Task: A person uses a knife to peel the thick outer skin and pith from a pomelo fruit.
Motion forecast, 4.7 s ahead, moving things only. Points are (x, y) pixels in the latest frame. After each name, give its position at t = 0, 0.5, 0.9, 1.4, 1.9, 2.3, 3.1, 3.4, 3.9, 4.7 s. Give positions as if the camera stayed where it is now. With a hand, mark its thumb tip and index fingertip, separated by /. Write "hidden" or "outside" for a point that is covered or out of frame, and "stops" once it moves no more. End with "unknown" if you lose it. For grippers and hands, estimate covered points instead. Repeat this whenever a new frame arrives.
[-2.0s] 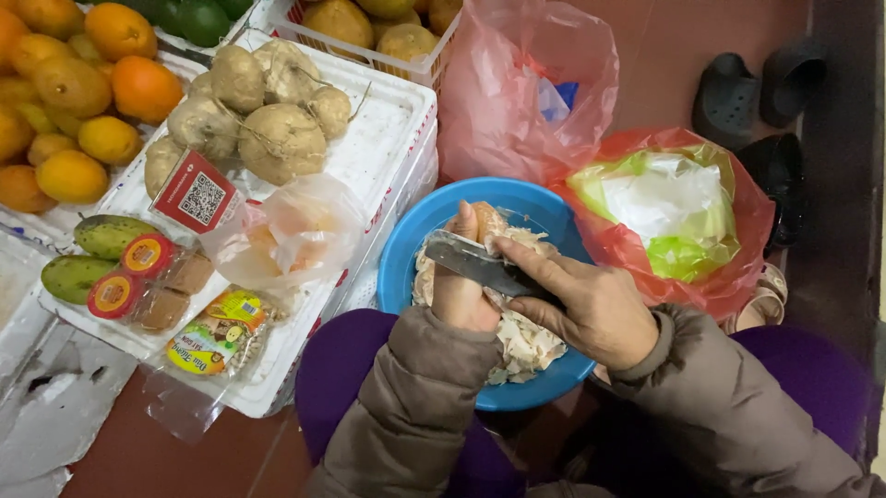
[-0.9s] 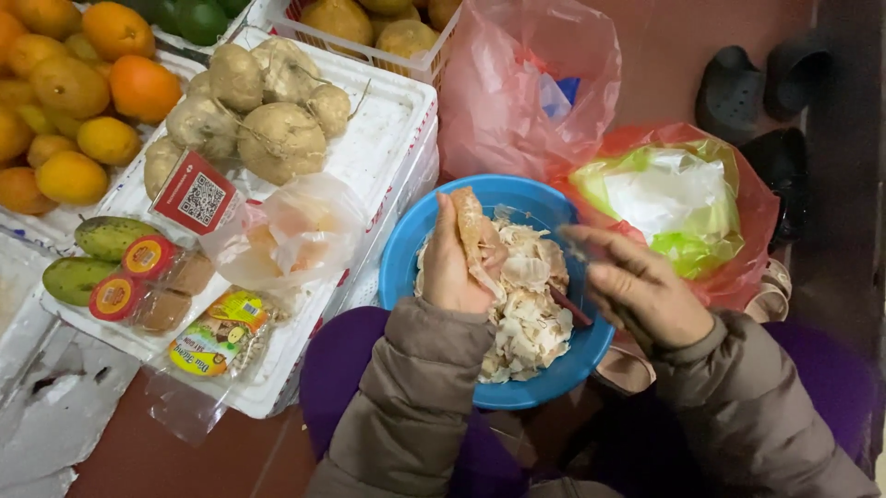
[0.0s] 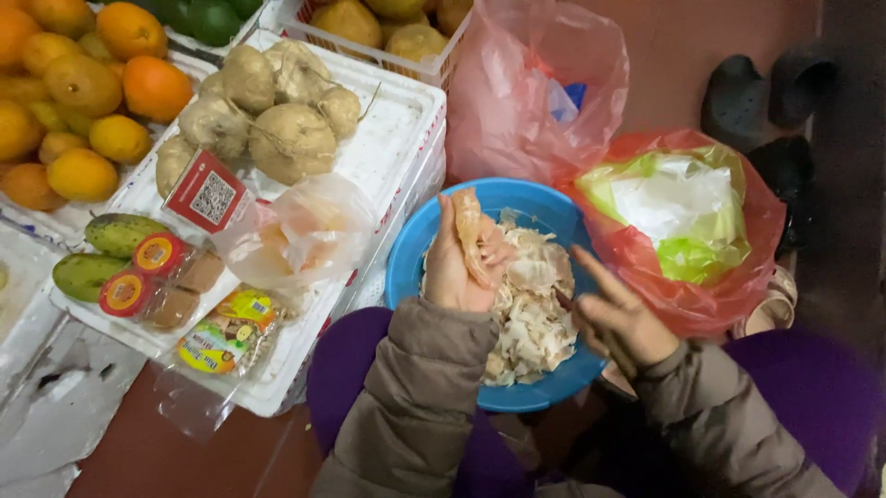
dark-bladed knife: (604, 332) (532, 291) (514, 283) (622, 305) (534, 332) (530, 332) (541, 316) (537, 286) (528, 268) (509, 270)
large pomelo segment: (473, 238) (481, 237) (479, 233) (463, 241) (469, 240) (471, 243) (479, 241) (491, 237) (489, 237) (482, 229)
left hand: (438, 193)/(471, 227) (442, 182)/(482, 231) (448, 185)/(486, 219) (443, 197)/(488, 176) (450, 195)/(497, 182) (452, 199)/(501, 181) (455, 200)/(503, 182) (466, 197)/(496, 198) (468, 198)/(491, 190) (459, 205)/(474, 184)
right hand: (580, 303)/(581, 250) (543, 316)/(522, 238) (531, 313)/(510, 256) (622, 288)/(609, 207) (535, 364)/(519, 273) (539, 363)/(514, 284) (543, 347)/(528, 256) (536, 322)/(532, 228) (524, 311)/(519, 230) (503, 302)/(511, 221)

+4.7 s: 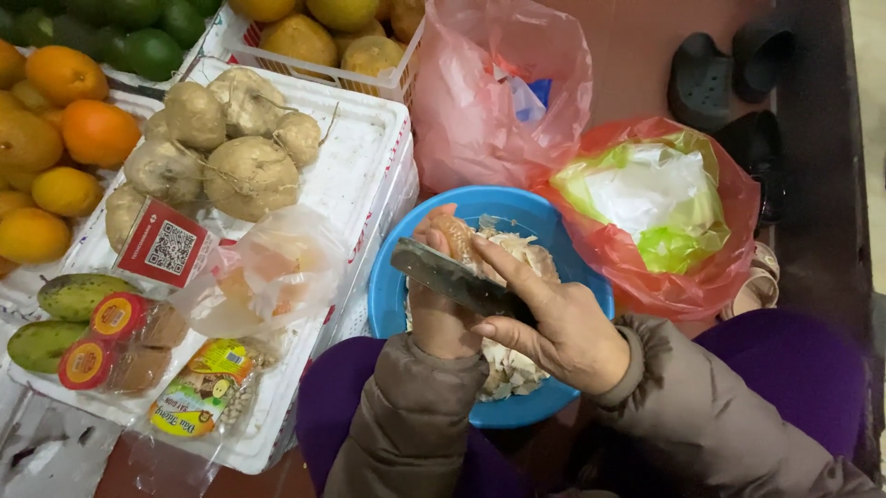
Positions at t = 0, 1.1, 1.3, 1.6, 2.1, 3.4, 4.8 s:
dark-bladed knife: (487, 296) (581, 256) (595, 294) (515, 313) (479, 292) (506, 289) (617, 283)
large pomelo segment: (457, 252) (469, 271) (468, 276) (467, 258) (459, 255) (468, 291) (467, 293)
left hand: (429, 232)/(444, 205) (447, 238)/(472, 211) (443, 236)/(474, 216) (439, 237)/(463, 214) (436, 247)/(437, 220) (438, 246)/(448, 227) (456, 249)/(492, 236)
right hand: (485, 331)/(484, 244) (600, 263)/(569, 209) (586, 316)/(547, 268) (520, 352)/(522, 253) (482, 327)/(482, 244) (516, 324)/(492, 261) (630, 314)/(591, 242)

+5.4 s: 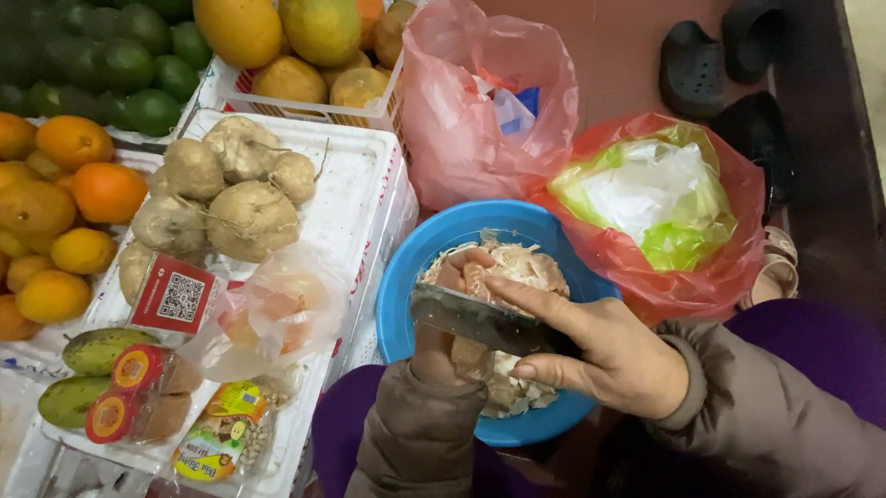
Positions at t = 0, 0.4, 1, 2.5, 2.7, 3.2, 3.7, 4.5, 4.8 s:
dark-bladed knife: (509, 331) (501, 318) (569, 289) (524, 288) (573, 263) (518, 362) stops
large pomelo segment: (472, 332) (474, 337) (497, 323) (498, 319) (489, 318) (445, 283) (422, 278) (418, 275) (364, 328)
left hand: (457, 292)/(489, 264) (466, 274)/(485, 267) (489, 285)/(505, 273) (488, 276)/(504, 250) (475, 275)/(495, 259) (409, 241)/(440, 286) (391, 241)/(422, 272) (353, 273)/(360, 245) (242, 320)/(123, 324)
right hand: (524, 373)/(500, 283) (515, 360)/(500, 286) (599, 298)/(540, 261) (537, 327)/(515, 262) (547, 288)/(544, 235) (514, 343)/(507, 303) (517, 328)/(512, 315) (406, 243)/(404, 233) (321, 308)/(307, 314)

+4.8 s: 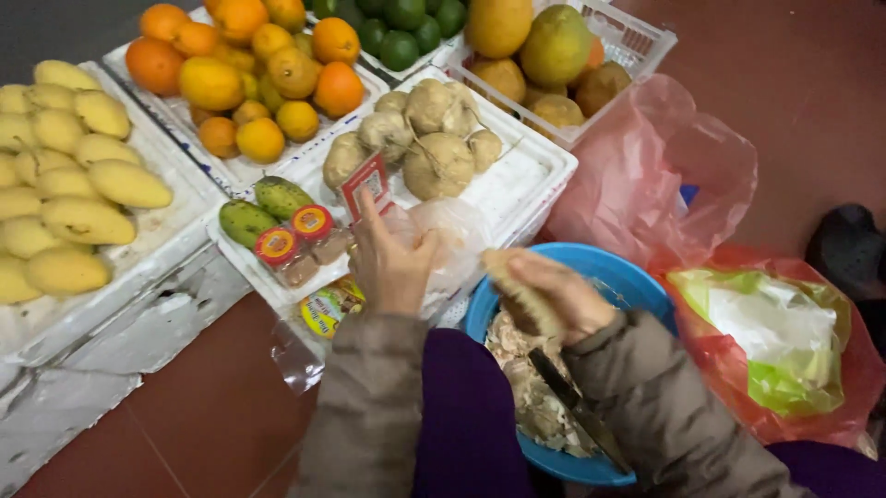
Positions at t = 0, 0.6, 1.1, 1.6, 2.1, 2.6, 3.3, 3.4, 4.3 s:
dark-bladed knife: (579, 409) (579, 409) (579, 409) (579, 409) (579, 409) (574, 398) (660, 359) (642, 335) (604, 408)
large pomelo segment: (523, 293) (451, 224) (433, 237) stops
clear plastic bag of pomelo flesh: (436, 249) (410, 249) (418, 250) (424, 246) (418, 244) stops
left hand: (430, 234)/(360, 188) (417, 243)/(388, 209) (363, 266)/(330, 228) (366, 273)/(325, 235) (362, 278)/(329, 245) (524, 288)/(526, 273) (583, 321)/(566, 301) (575, 321)/(556, 300) (685, 358)/(688, 310)
right hand: (509, 258)/(487, 257) (438, 194)/(429, 201) (413, 222)/(412, 228) (431, 227)/(437, 209) (599, 329)/(605, 300) (572, 427)/(573, 380) (634, 354)/(636, 343) (626, 357)/(639, 339) (746, 379)/(749, 361)

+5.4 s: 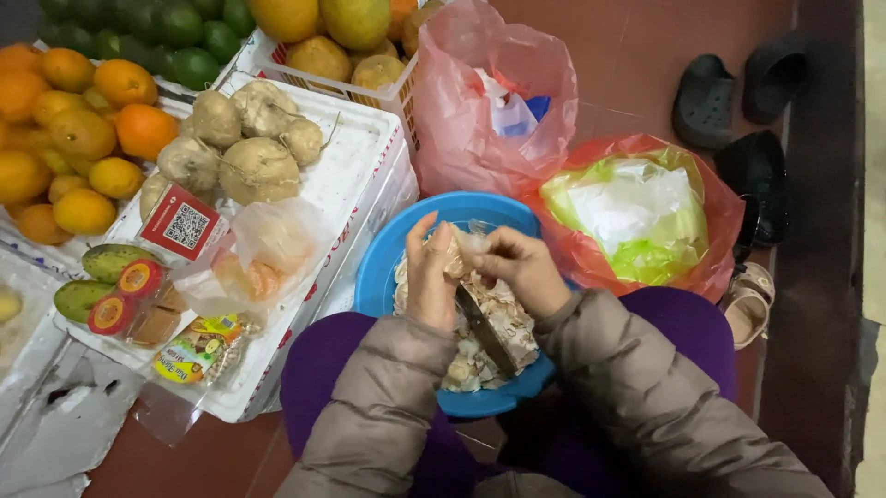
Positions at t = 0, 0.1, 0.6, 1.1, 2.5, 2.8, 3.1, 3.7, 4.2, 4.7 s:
small pomelo segment: (454, 252) (455, 255) (468, 268) (455, 245) (483, 257) (482, 255) (483, 259) (434, 240) (462, 245) (463, 247)
left hand: (442, 227)/(431, 213) (441, 228)/(433, 226) (468, 240)/(478, 245) (432, 233)/(438, 214) (480, 248)/(476, 235) (479, 248)/(472, 235) (486, 247)/(485, 237) (404, 221)/(436, 214) (445, 226)/(455, 224) (452, 224)/(456, 231)
right hand: (471, 262)/(478, 256) (461, 268)/(467, 264) (519, 218)/(530, 219) (467, 283)/(474, 223) (511, 245)/(505, 239) (505, 244)/(503, 217) (493, 249)/(498, 243) (487, 265)/(509, 271) (471, 260)/(474, 257) (481, 256)/(475, 257)

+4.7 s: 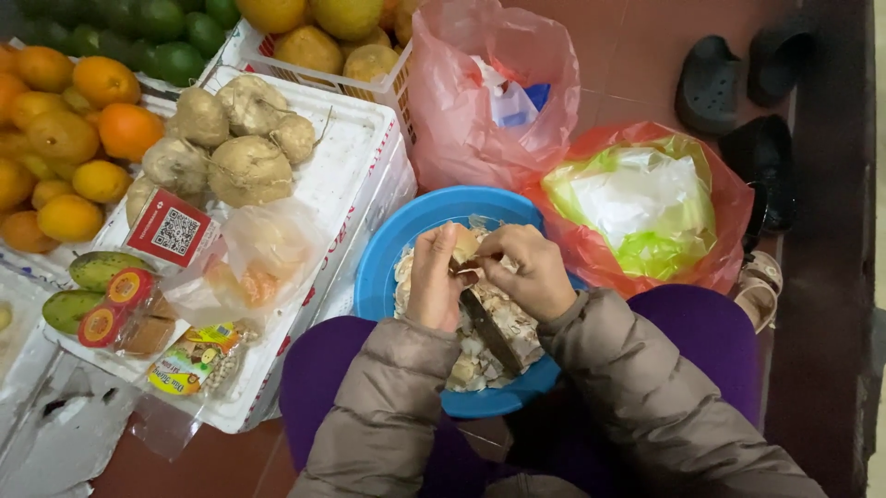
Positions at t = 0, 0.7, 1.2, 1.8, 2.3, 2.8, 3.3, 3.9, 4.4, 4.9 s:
small pomelo segment: (462, 246) (456, 253) (458, 259) (488, 246) (493, 244) (491, 247) (487, 250) (485, 250) (482, 251) (489, 255)
left hand: (450, 223)/(455, 229) (434, 230)/(483, 222) (438, 231)/(488, 221) (473, 238)/(478, 216) (481, 248)/(484, 217) (488, 264)/(483, 219) (483, 266)/(480, 224) (495, 266)/(487, 230) (494, 265)/(488, 240) (494, 264)/(490, 247)
right hand: (481, 256)/(475, 257) (536, 213)/(543, 212) (524, 231)/(527, 210) (494, 264)/(491, 226) (498, 260)/(494, 226) (497, 263)/(497, 230) (497, 258)/(495, 234) (497, 251)/(494, 229) (496, 240)/(486, 227) (513, 226)/(502, 226)

